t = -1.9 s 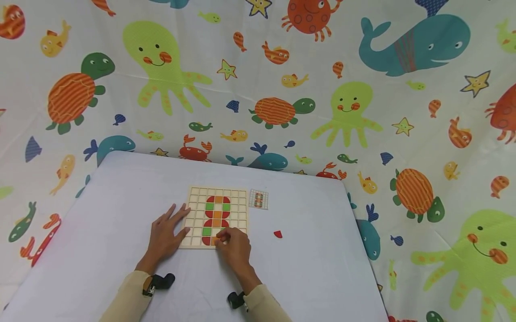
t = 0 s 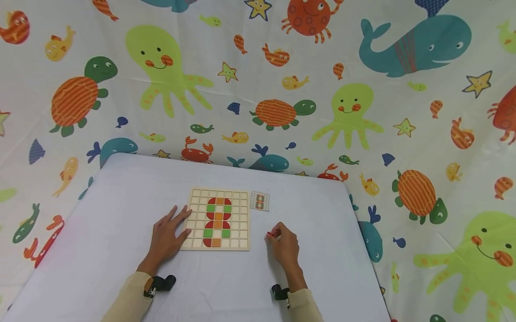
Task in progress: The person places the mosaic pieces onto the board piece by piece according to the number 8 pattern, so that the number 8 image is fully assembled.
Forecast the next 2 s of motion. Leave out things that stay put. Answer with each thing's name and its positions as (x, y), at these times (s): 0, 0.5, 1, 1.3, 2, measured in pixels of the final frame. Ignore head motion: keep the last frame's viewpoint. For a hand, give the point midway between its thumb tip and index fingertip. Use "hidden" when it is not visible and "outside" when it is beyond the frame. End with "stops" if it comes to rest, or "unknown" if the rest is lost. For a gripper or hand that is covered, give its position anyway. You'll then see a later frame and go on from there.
red quarter-circle mosaic piece: (275, 233) (251, 232) (242, 232) (233, 236) hidden
right hand: (265, 237) (245, 236) (236, 233) (225, 237) unknown

